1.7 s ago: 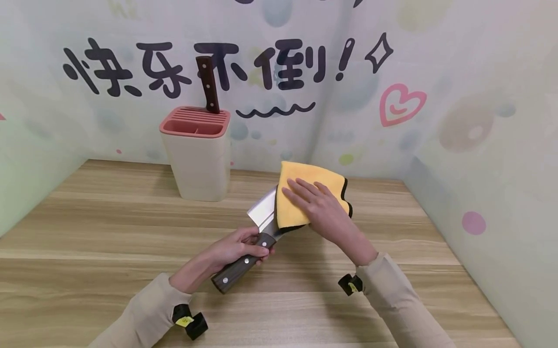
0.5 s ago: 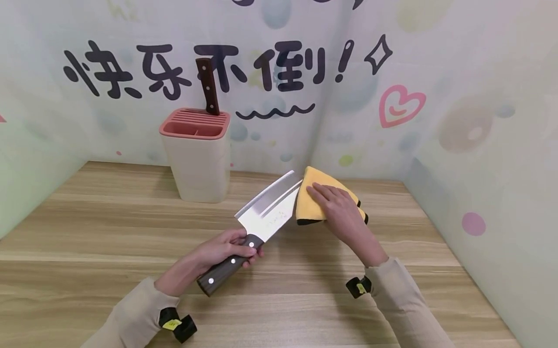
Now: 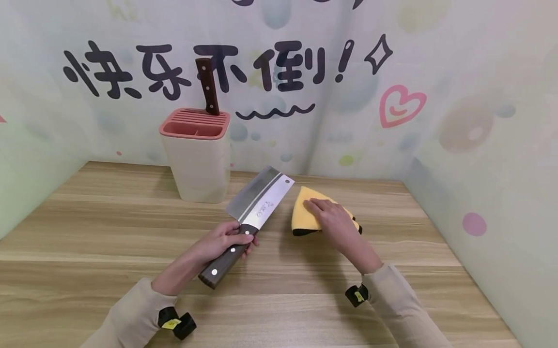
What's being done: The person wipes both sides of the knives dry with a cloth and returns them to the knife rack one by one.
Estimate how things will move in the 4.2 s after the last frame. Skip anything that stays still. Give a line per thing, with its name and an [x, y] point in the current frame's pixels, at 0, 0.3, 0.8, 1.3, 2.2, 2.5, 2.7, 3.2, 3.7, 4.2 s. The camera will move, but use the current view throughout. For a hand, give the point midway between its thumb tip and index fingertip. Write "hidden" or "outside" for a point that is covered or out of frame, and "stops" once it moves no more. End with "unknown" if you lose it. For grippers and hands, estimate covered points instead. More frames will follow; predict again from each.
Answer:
steel cleaver with dark wooden handle: [252, 214] [253, 212] [251, 208] [251, 208] [259, 207] [262, 207] [263, 208] [265, 211] [267, 211] [271, 203]
yellow cloth with black trim: [321, 213] [313, 222] [309, 231] [308, 235] stops
left hand: [253, 237] [254, 234] [256, 232] [257, 232] [266, 230] [272, 236] [273, 237] [273, 241] [266, 221] [271, 215]
right hand: [311, 209] [302, 220] [300, 234] [298, 243] [276, 221] [263, 220] [260, 223] [264, 222] [271, 213] [271, 210]

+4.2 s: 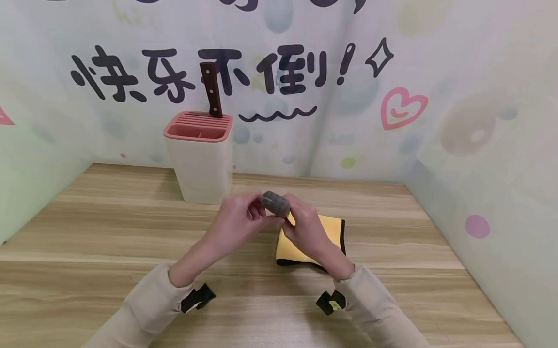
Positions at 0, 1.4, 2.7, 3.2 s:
steel cleaver with dark wooden handle: [275, 203] [255, 194] hidden hidden
left hand: [274, 215] [267, 174] unknown
right hand: [275, 210] [264, 198] [227, 141] unknown

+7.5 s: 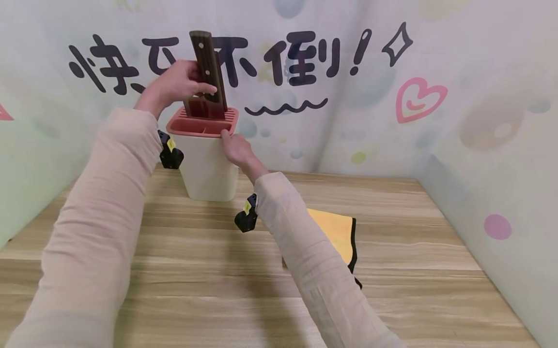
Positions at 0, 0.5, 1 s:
left hand: [216, 84] [217, 105] [214, 104]

